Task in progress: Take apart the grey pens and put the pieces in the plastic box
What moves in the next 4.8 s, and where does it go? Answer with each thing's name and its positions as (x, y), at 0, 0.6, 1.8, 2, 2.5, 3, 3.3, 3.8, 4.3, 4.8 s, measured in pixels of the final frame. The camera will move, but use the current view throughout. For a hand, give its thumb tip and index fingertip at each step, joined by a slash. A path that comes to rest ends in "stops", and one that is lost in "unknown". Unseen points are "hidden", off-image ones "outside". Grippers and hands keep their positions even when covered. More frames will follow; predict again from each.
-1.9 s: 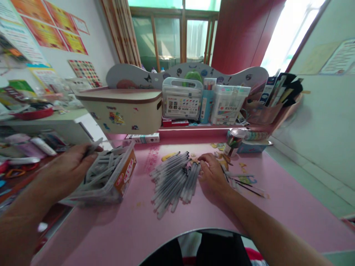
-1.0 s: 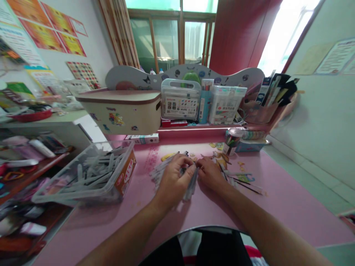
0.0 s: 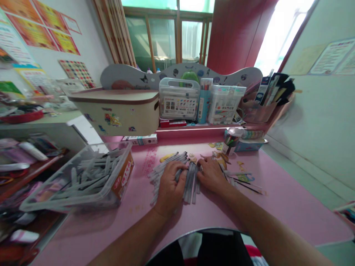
grey pen: (199, 181) (203, 164) (182, 168) (182, 168) (181, 168) (180, 184) (178, 191) (178, 165) stops
left hand: (184, 171)/(188, 170) (183, 170)/(186, 169) (183, 165)/(185, 169) (182, 164)/(184, 168) (182, 164)/(184, 168) (183, 162)/(178, 157) (190, 171)/(189, 173) (182, 162)/(186, 163) stops
right hand: (200, 171)/(198, 166) (204, 166)/(201, 158) (187, 176)/(184, 182) (187, 176)/(185, 182) (187, 175)/(181, 180) (193, 163)/(193, 170) (194, 164)/(198, 175) (194, 163)/(196, 165) (195, 164)/(195, 164) (195, 162)/(196, 168)

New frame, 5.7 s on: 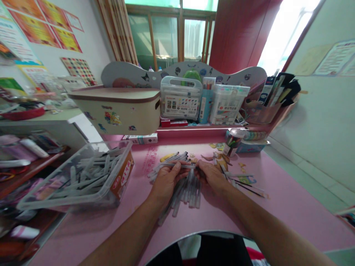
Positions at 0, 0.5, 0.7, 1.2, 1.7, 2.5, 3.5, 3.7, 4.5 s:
grey pen: (179, 166) (178, 165) (173, 164) (162, 159) (168, 161) (185, 180) (125, 149) (89, 147) hidden
left hand: (182, 162)/(186, 164) (182, 162)/(185, 163) (175, 158)/(180, 162) (163, 153)/(170, 156) (181, 161)/(178, 158) (185, 170)/(191, 168) (133, 159)/(135, 156) (99, 153)/(95, 153) (178, 164)/(185, 161)
right hand: (198, 161)/(196, 170) (194, 164)/(196, 173) (198, 170)/(200, 168) (193, 170)/(195, 173) (194, 166)/(196, 168) (194, 173)/(187, 168) (201, 161)/(199, 160) (201, 162)/(199, 160) (201, 173)/(204, 176)

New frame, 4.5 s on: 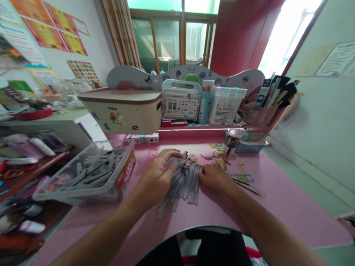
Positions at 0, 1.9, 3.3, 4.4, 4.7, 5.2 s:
grey pen: (197, 188) (182, 166) (182, 180) (179, 163) stops
left hand: (177, 162)/(184, 159) (186, 163)/(185, 165) (191, 169)/(195, 168) (182, 160)/(185, 161) stops
right hand: (200, 172)/(203, 175) (189, 172)/(184, 175) (195, 161)/(201, 170) (196, 161)/(199, 170) (197, 160)/(198, 167) (197, 160)/(197, 170)

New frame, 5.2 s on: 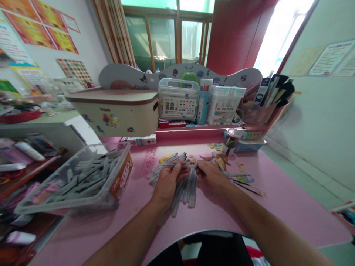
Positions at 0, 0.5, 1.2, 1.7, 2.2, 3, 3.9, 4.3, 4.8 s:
grey pen: (179, 166) (178, 166) (161, 159) (182, 173) (183, 180) (177, 175) (112, 139) (104, 149) hidden
grey pen: hidden hidden hidden hidden hidden (195, 189) (200, 189) (199, 188) (208, 186)
left hand: (182, 162)/(185, 164) (182, 162)/(184, 163) (160, 153)/(166, 156) (185, 163)/(184, 167) (178, 166)/(185, 165) (179, 168)/(183, 170) (119, 151)/(122, 147) (107, 147)/(110, 148) (127, 151)/(134, 145)
right hand: (196, 162)/(197, 172) (194, 163)/(198, 173) (196, 164)/(199, 170) (189, 175)/(189, 172) (201, 169)/(198, 163) (202, 161)/(197, 161) (200, 175)/(201, 176) (197, 175)/(201, 177) (201, 172)/(204, 175)

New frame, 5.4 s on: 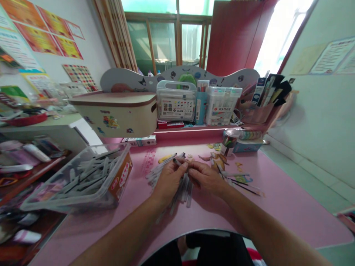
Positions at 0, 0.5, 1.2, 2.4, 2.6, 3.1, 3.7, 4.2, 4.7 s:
grey pen: (183, 166) (182, 166) (180, 168) (183, 180) (180, 191) (178, 162) (175, 164) stops
left hand: (190, 163)/(189, 162) (186, 169)/(185, 166) (187, 169)/(186, 169) (186, 167)/(181, 156) (190, 176)/(191, 171) (184, 169)/(187, 161) (182, 162)/(185, 163) stops
right hand: (188, 171)/(183, 172) (187, 174)/(182, 178) (188, 172)/(187, 180) (193, 160)/(193, 168) (193, 162)/(196, 175) (195, 160)/(201, 172) (194, 161)/(196, 169) (193, 162)/(194, 171) (192, 164)/(195, 172)

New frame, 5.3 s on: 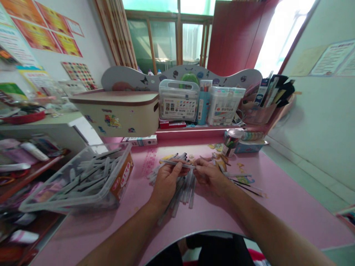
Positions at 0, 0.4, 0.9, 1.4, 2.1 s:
grey pen: (178, 165) (178, 165) (164, 160) (155, 158) (169, 163)
left hand: (183, 162)/(185, 164) (183, 162)/(185, 164) (165, 155)/(170, 158) (149, 153)/(155, 153) (173, 157)/(175, 164)
right hand: (195, 166)/(195, 169) (194, 164)/(197, 172) (194, 173)/(194, 177) (195, 168)/(198, 171) (193, 165)/(192, 169)

